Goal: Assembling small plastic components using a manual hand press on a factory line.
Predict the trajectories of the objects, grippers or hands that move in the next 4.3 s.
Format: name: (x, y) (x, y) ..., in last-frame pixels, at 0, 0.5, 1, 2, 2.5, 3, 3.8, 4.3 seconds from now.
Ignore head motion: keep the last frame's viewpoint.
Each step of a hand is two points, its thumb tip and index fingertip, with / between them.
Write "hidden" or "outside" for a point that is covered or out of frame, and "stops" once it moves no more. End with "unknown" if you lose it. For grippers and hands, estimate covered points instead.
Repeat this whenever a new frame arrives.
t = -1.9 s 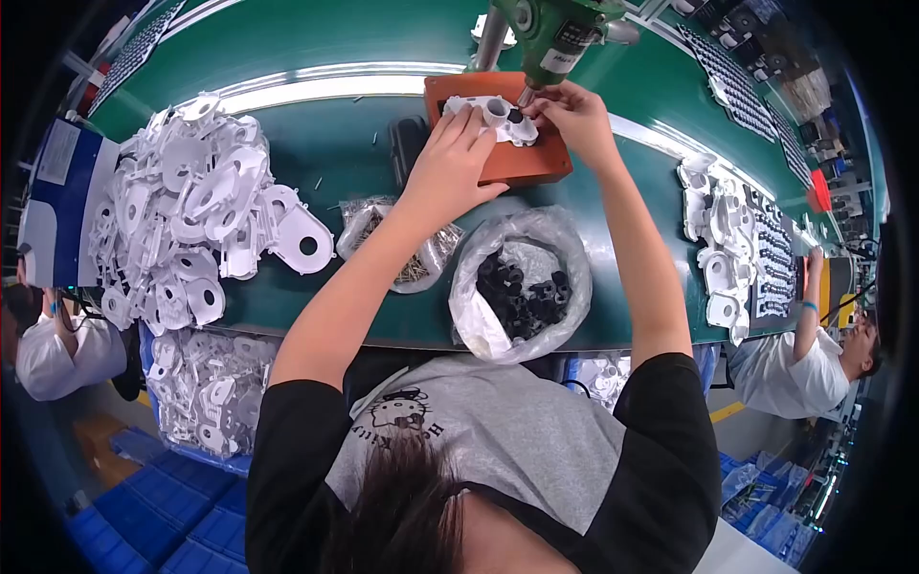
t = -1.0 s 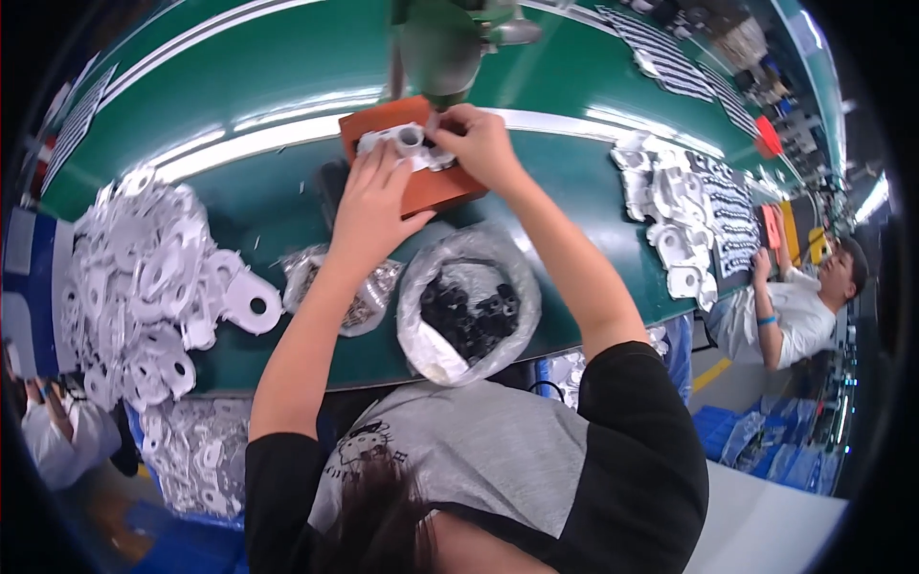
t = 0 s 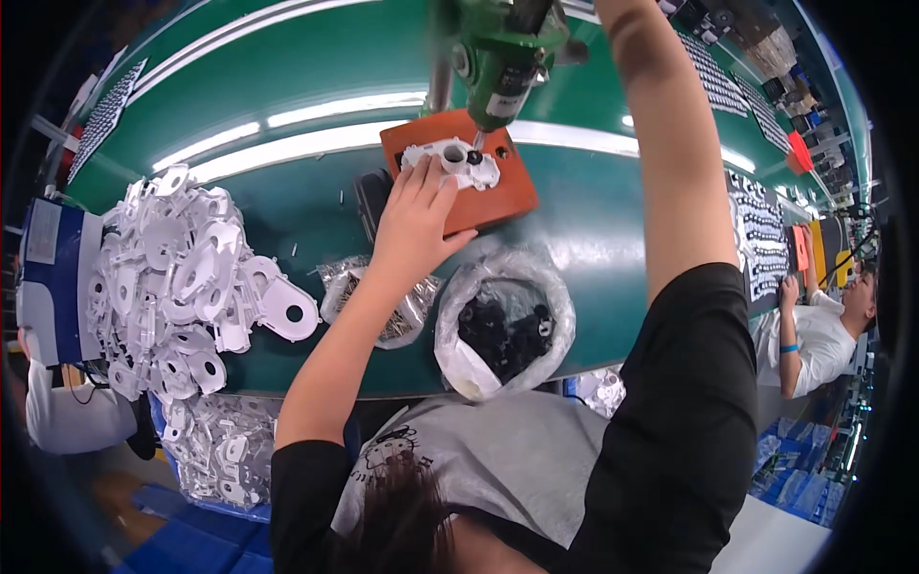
white plastic housing assembly: (454, 162) (454, 162) (453, 168) (546, 86) stops
metal press lever with red grip: (573, 43) (676, 129) (670, 71) (569, 56) stops
white plastic housing half with socket: hidden hidden hidden (649, 218) (622, 233) (494, 262) (485, 258) (488, 257)
white plastic cover plate with hole: (286, 307) (286, 307) (286, 307) (286, 307) (268, 295) (402, 280) (466, 272) (464, 265)
left hand: (467, 230)/(453, 176) (464, 230)/(452, 176) (442, 180)/(426, 136) (228, 259)/(211, 242) (277, 323)/(272, 311) (400, 320)/(400, 307) (489, 318)/(475, 292) (477, 300)/(457, 273)
right hand: outside (813, 269)/(783, 238) (716, 2)/outside (647, 227)/(672, 217) (632, 231)/(636, 226) (506, 259)/(491, 218) (496, 253)/(471, 239) (497, 248)/(474, 232)

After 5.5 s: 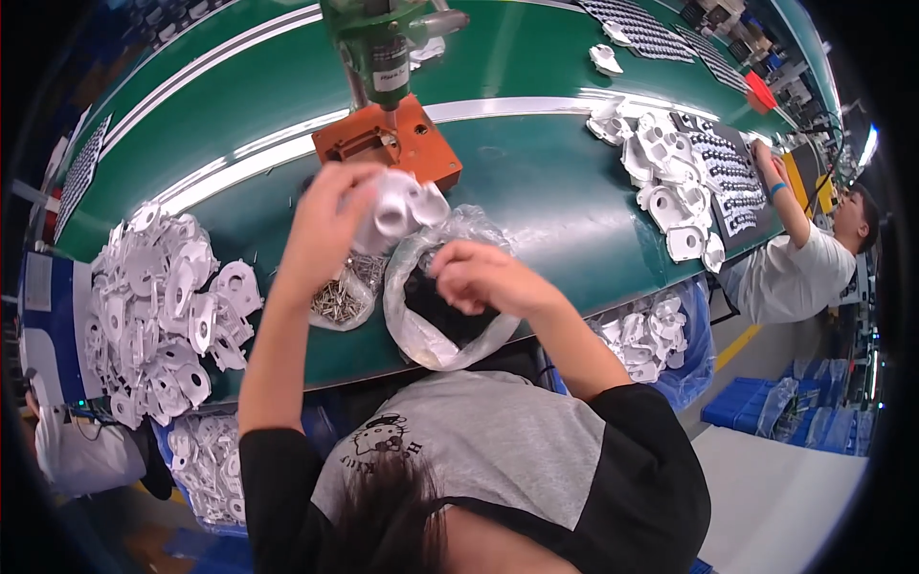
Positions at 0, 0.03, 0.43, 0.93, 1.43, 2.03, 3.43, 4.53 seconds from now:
white plastic housing half with socket: (399, 205) (386, 192) (381, 142) stops
white plastic cover plate with hole: (385, 225) (372, 214) (377, 160) stops
small black plastic piece: hidden hidden hidden hidden (458, 190) (404, 128) hidden hidden
small metal pin: hidden hidden hidden hidden hidden hidden (274, 211) (272, 175)
left hand: (371, 199)/(375, 178) (360, 176)/(365, 160) (360, 128)/(353, 119) (356, 135)/(353, 122) (411, 199)/(374, 160) (414, 201)/(373, 162) (408, 191)/(380, 161) (400, 181)/(382, 161)
right hand: (442, 262)/(431, 270) (454, 256)/(444, 259) (457, 282)/(454, 267) (438, 281)/(429, 266) (465, 190)/(441, 176) (412, 127)/(410, 119) (375, 168)/(375, 156) (298, 193)/(287, 189)

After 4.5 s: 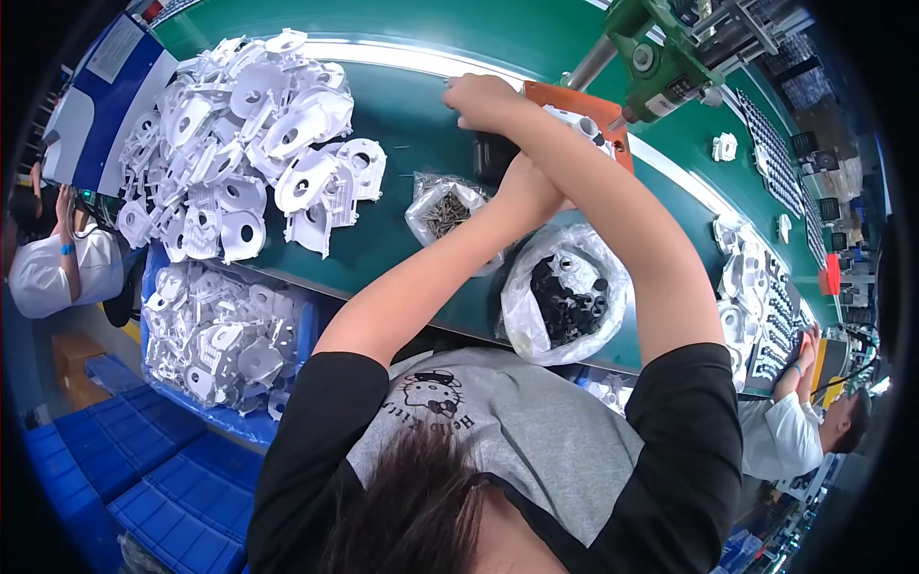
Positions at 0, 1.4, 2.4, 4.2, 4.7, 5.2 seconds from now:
metal press lever with red grip: (711, 96) (711, 96) (711, 96) (786, 152) (731, 184) (741, 100)
small metal pin: (447, 86) (600, 135) (598, 132) hidden hidden hidden
left hand: (588, 178)/(585, 151) (576, 196)/(572, 144) unknown
right hand: (465, 119)/(456, 108) (611, 140)/(609, 135) (606, 135)/(607, 130) (872, 274)/(862, 243) (745, 326)/(720, 317) unknown

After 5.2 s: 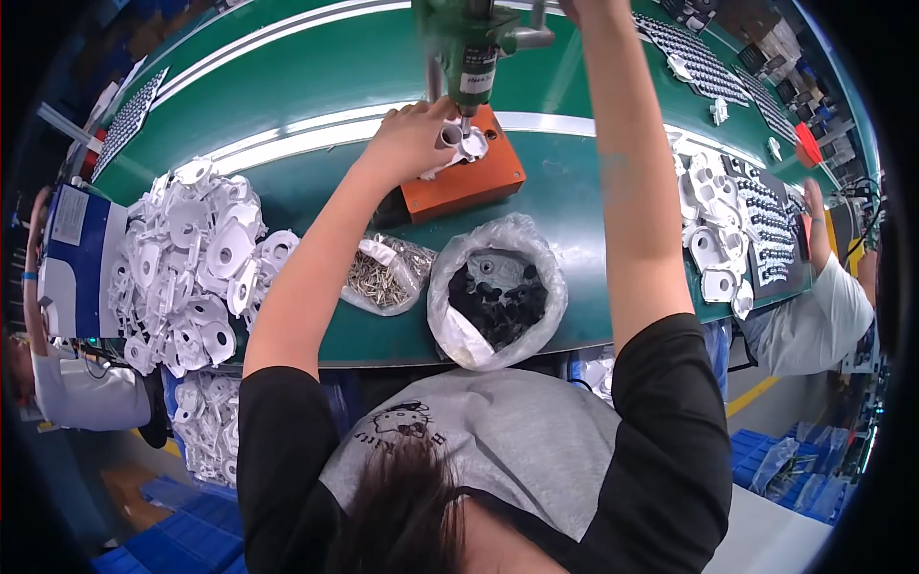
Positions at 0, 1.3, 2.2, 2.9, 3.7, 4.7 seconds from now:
white plastic housing half with socket: (451, 143) (350, 212) (391, 99) stops
white plastic cover plate with hole: (447, 158) (357, 241) (394, 108) stops
white plastic housing half with socket: hidden (630, 146) (582, 193) (368, 292) (408, 305) (442, 138)
white plastic cover plate with hole: hidden (220, 251) (227, 255) (362, 313) (390, 322) (434, 156)
left hand: (449, 149)/(446, 113) (367, 214)/(337, 189) (220, 234)/(216, 227) (377, 195)/(424, 200) (405, 234)/(450, 257) (421, 116)/(422, 113)
right hand: outside (641, 156)/(639, 143) (573, 213)/(592, 183) (420, 326)/(379, 260) (428, 343)/(399, 288) (527, 276)/(525, 264)

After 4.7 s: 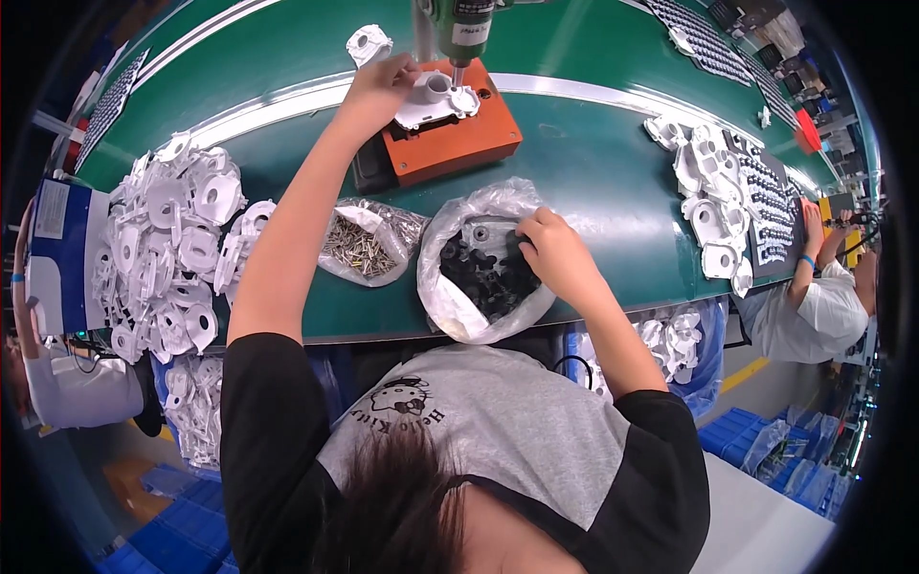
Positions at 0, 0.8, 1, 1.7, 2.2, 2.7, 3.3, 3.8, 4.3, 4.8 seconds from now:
small black plastic piece: (523, 238) (493, 115) (459, 98) stops
small metal pin: hidden hidden hidden hidden hidden (322, 188) (304, 203) (416, 170) (488, 132) (479, 96)
left hand: (413, 75)/(414, 73) (440, 133)/(419, 112) (453, 170)/(425, 112) (470, 157)/(442, 111) (478, 162)/(444, 118) (459, 134)/(447, 118) (460, 135)/(444, 117) (454, 148)/(436, 125) (465, 164)/(436, 125) (467, 163)/(431, 123)
right hand: (524, 244)/(522, 231) (503, 123)/(501, 111) (469, 97)/(468, 90) (414, 135)/(410, 117) (326, 211)/(333, 210) (321, 147)/(325, 146) (298, 195)/(305, 191) (426, 172)/(419, 170) (498, 124)/(491, 122) (486, 91)/(487, 89)

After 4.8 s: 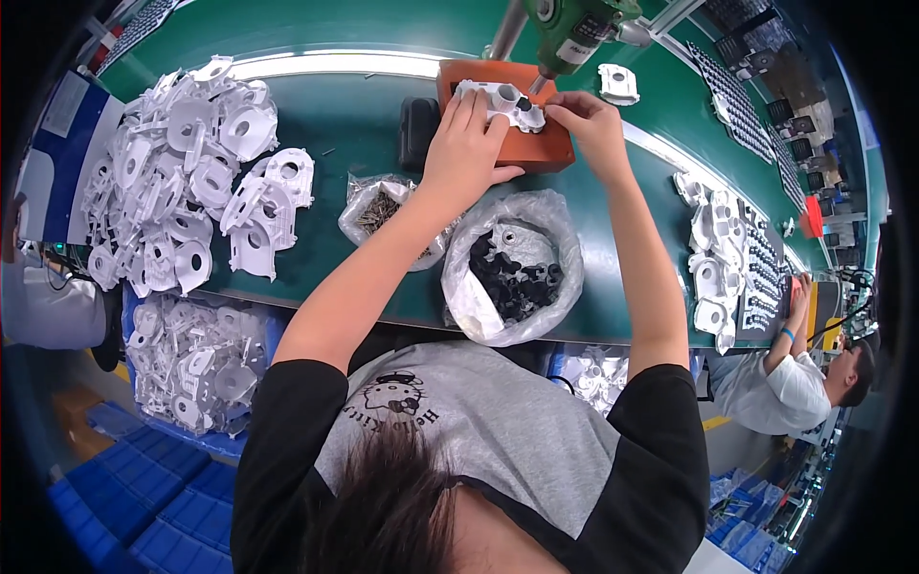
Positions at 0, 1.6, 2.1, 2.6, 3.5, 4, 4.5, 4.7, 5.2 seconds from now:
small metal pin: (544, 108) (528, 97) (530, 96) hidden hidden hidden hidden hidden hidden
left hand: (514, 167)/(494, 119) (514, 169)/(498, 120) (512, 168)/(497, 119) (522, 163)/(526, 99) (518, 165)/(521, 107) (519, 164)/(519, 109) (529, 158)/(528, 99) (544, 140)/(535, 100) (539, 137)/(533, 98)
right hand: (552, 105)/(551, 103) (549, 117)/(534, 97) (548, 119)/(532, 98) (536, 103)/(539, 93) (569, 102)/(566, 98) (567, 109)/(563, 98) (451, 91)/(448, 75) (377, 65)/(371, 60) (352, 73)/(355, 74)

